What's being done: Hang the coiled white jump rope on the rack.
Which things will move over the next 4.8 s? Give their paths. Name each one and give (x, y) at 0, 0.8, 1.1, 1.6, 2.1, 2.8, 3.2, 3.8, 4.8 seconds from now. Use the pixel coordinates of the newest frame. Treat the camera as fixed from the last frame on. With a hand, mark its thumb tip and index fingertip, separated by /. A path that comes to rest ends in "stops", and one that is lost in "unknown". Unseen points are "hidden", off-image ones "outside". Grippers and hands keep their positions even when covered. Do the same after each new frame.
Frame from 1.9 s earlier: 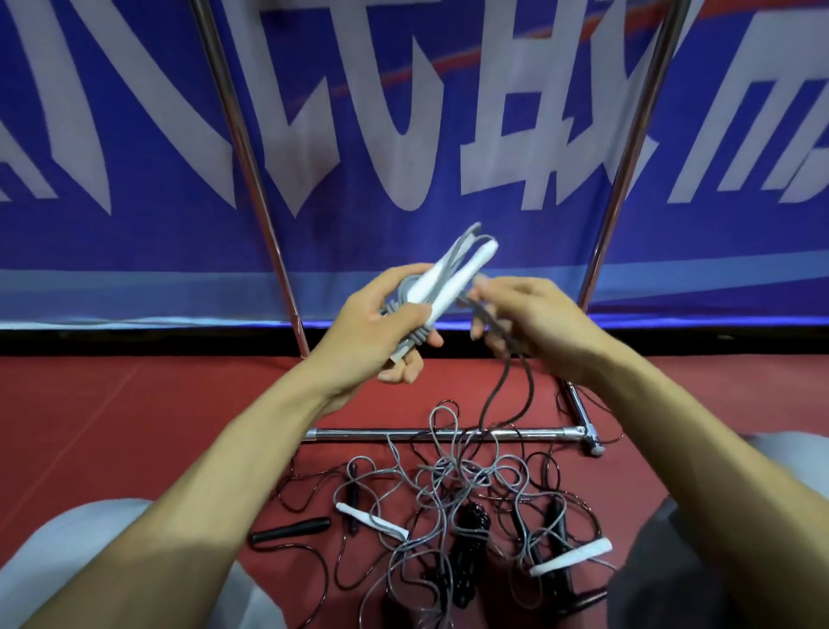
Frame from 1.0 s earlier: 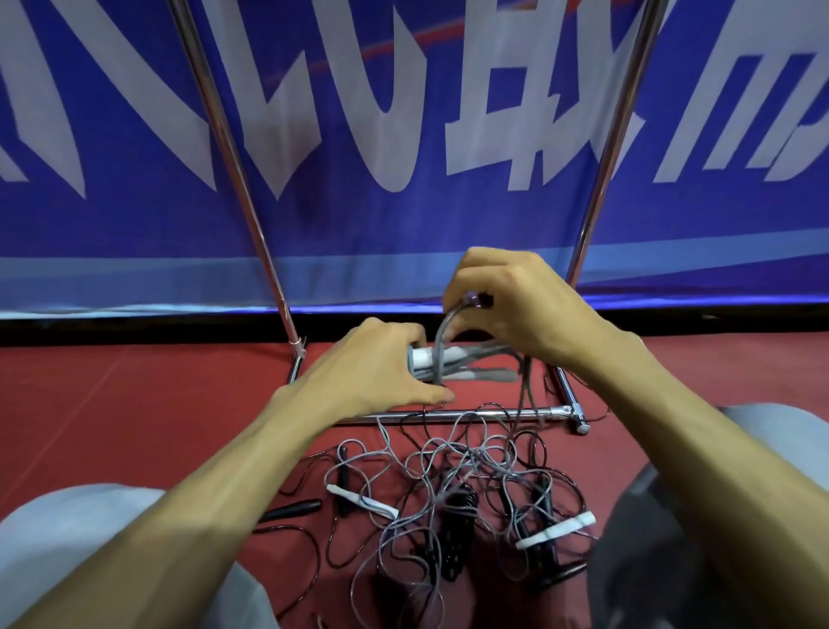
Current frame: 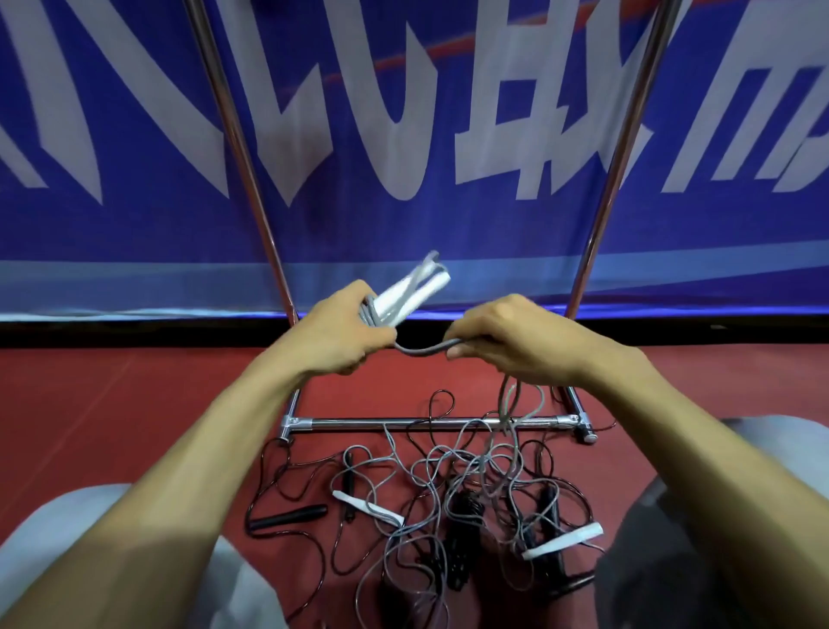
coiled jump rope with white handles and gray cord: (392, 305) (448, 366) (416, 299) (399, 309) (449, 361) (434, 313) (407, 311) (450, 393) (372, 300)
left hand: (393, 332)/(378, 316) (455, 391)/(429, 374) (417, 317)/(422, 257) (406, 330)/(395, 307) (472, 390)/(439, 355) (433, 330)/(447, 253) (420, 323)/(405, 302) (471, 409)/(451, 369) (383, 315)/(372, 289)
right hand: (442, 348)/(446, 353) (453, 312)/(471, 322) (444, 300)/(448, 335) (435, 351)/(469, 358) (442, 336)/(476, 314) (459, 303)/(452, 343) (462, 408)/(469, 393) (458, 367)/(462, 358) (443, 370)/(451, 372)

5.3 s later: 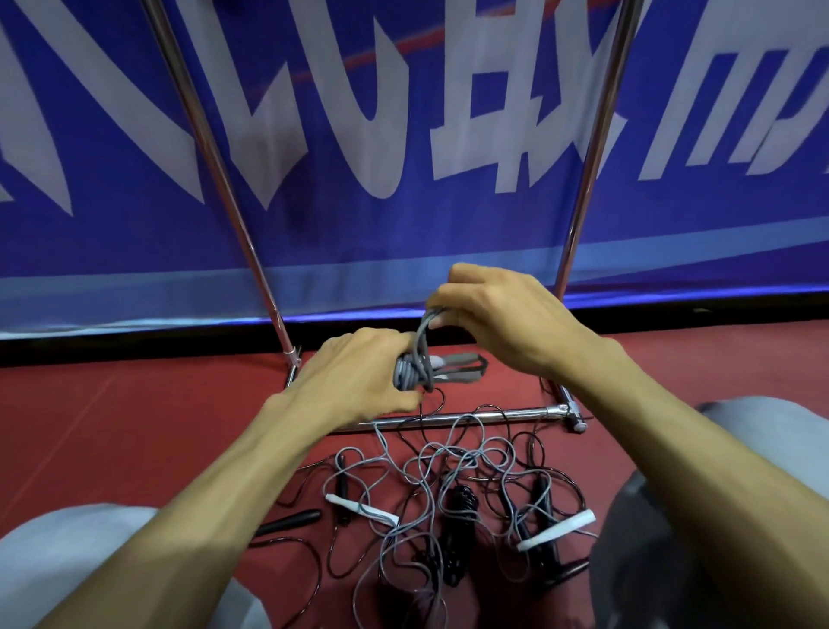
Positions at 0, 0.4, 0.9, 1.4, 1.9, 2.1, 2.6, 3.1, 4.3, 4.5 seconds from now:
coiled jump rope with white handles and gray cord: (421, 370) (415, 340) (361, 306) (385, 337) (414, 366) (412, 344) (349, 302) (371, 308) (401, 317) (391, 318)
left hand: (430, 394)/(416, 366) (433, 361)/(421, 346) (380, 293)/(369, 274) (400, 349)/(396, 309) (442, 373)/(409, 356) (435, 361)/(423, 347) (363, 264)/(370, 249) (392, 320)/(383, 284) (420, 297)/(425, 312) (405, 287)/(410, 265)
right hand: (427, 313)/(425, 309) (460, 310)/(459, 308) (452, 351)/(456, 346) (414, 356)/(406, 359) (437, 312)/(438, 309) (446, 302)/(445, 307) (420, 311)/(416, 315) (414, 358)/(430, 357) (454, 282)/(466, 300) (428, 302)/(427, 329)

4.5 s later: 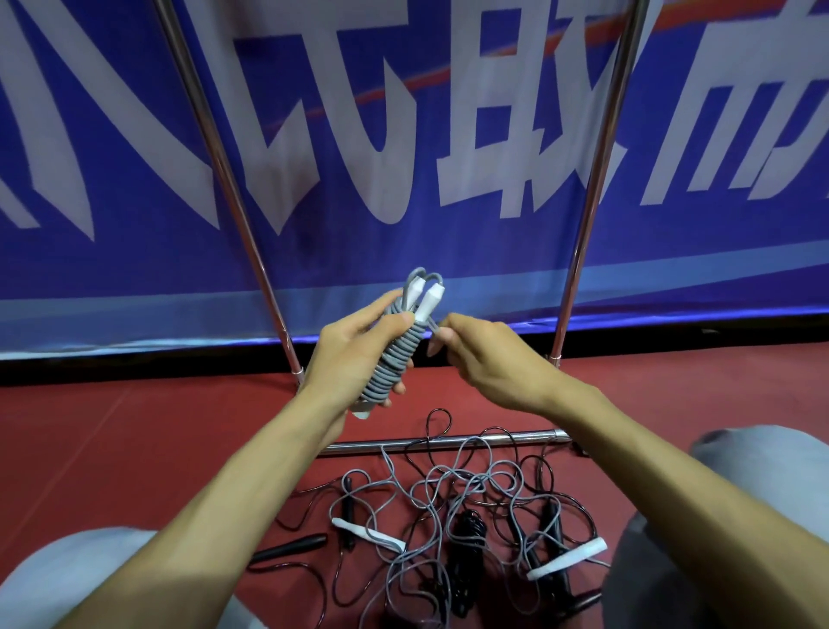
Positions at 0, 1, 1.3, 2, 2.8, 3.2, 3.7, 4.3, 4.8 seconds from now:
coiled jump rope with white handles and gray cord: (399, 344) (379, 352) (393, 353) (423, 357) (421, 355) (403, 333) (441, 254) outside outside
left hand: (413, 315)/(418, 293) (403, 310)/(413, 320) (415, 308)/(423, 314) (448, 356)/(439, 326) (440, 334)/(444, 317) (423, 325)/(420, 304) (459, 234)/(437, 202) outside outside
right hand: (435, 328)/(435, 354) (440, 291)/(427, 272) (450, 293)/(444, 297) (462, 339)/(482, 340) (475, 280)/(484, 285) (459, 287)/(478, 261) (447, 141)/(471, 126) outside outside

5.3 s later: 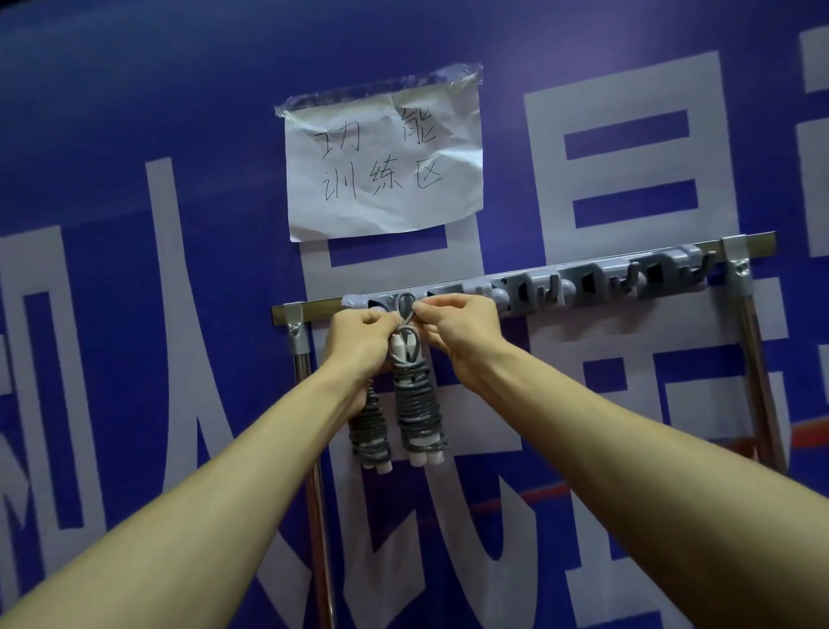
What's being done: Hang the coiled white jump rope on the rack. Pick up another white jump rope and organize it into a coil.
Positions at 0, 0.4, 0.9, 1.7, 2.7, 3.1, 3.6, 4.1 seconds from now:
coiled jump rope with white handles and gray cord: (416, 396) (426, 410) (426, 438) hidden hidden hidden hidden hidden
left hand: (397, 314)/(409, 332) (407, 334)/(417, 338) outside outside outside outside outside outside
right hand: (413, 312)/(414, 311) (423, 333)/(422, 326) outside/(537, 628) outside outside outside outside outside

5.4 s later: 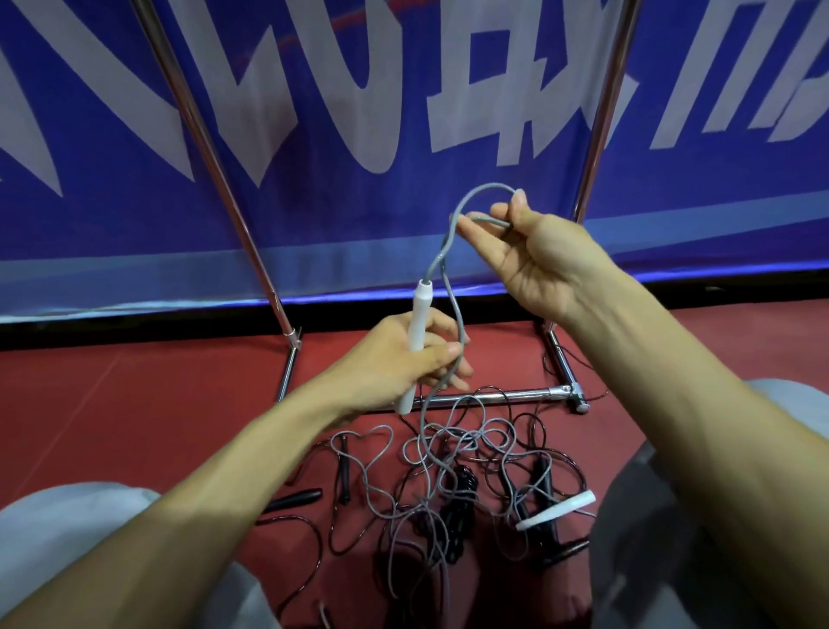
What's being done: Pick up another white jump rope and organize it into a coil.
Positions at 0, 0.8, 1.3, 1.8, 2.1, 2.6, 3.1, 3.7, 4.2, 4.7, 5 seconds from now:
loose jump rope with white handles and gray cord: (438, 376) (387, 381) (400, 378) (432, 392) (414, 376) (367, 363) (386, 369) (444, 382) (392, 365) (351, 353) (373, 362)
left hand: (456, 348)/(462, 346) (322, 255)/(336, 256) (400, 311)/(414, 298) (434, 332)/(440, 338) (378, 271)/(382, 276) (284, 242)/(288, 240) (313, 295)/(319, 287) (447, 331)/(451, 340) (351, 252)/(354, 254) (267, 242)/(280, 234) (310, 261)/(335, 251)
right hand: (510, 193)/(489, 206) (400, 390)/(397, 400) (456, 228)/(447, 241) (499, 201)/(481, 222) (443, 308)/(424, 313) (439, 355)/(440, 371) (453, 284)/(444, 303) (507, 221)/(502, 221) (436, 355)/(407, 350) (406, 348)/(406, 354) (428, 338)/(408, 312)

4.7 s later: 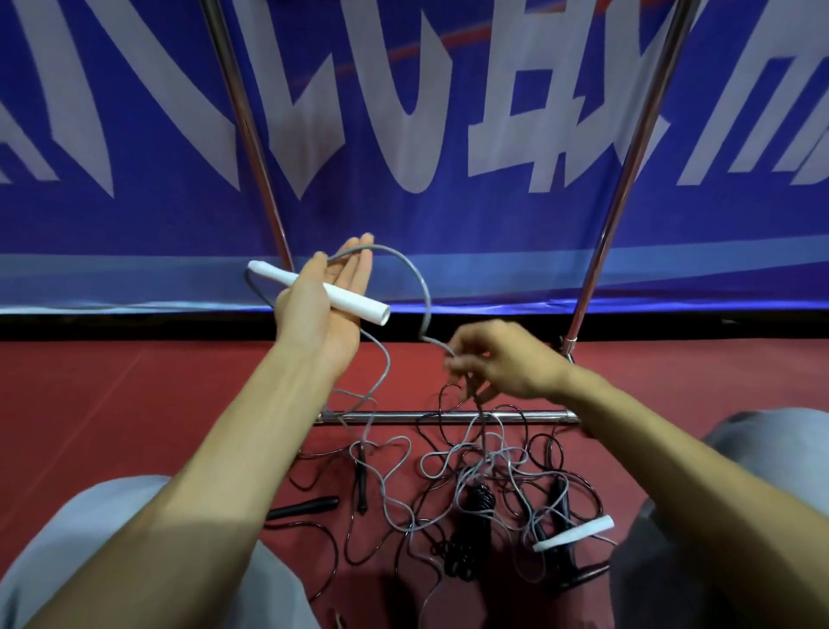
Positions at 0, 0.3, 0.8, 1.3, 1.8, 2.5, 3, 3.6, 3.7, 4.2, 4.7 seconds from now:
loose jump rope with white handles and gray cord: (402, 363) (422, 374) (421, 378) (434, 379) (501, 414) (465, 385) (422, 359) (493, 412) (507, 429) (477, 411) (437, 379)
left hand: (331, 255)/(344, 248) (368, 275)/(392, 266) (391, 271)/(407, 261) (401, 281)/(411, 284) (506, 414)/(531, 404) (463, 310)/(466, 296) (367, 237)/(365, 225) (517, 390)/(536, 369) (533, 423)/(549, 406) (487, 327)/(488, 326) (393, 254)/(393, 258)
right hand: (450, 362)/(450, 368) (472, 354)/(453, 328) (433, 377)/(462, 356) (484, 272)/(465, 281) (575, 233)/(551, 233) (494, 302)/(485, 288) (467, 360)/(457, 366) (516, 252)/(514, 248) (522, 249)/(520, 243) (520, 296)/(514, 276) (477, 393)/(443, 409)

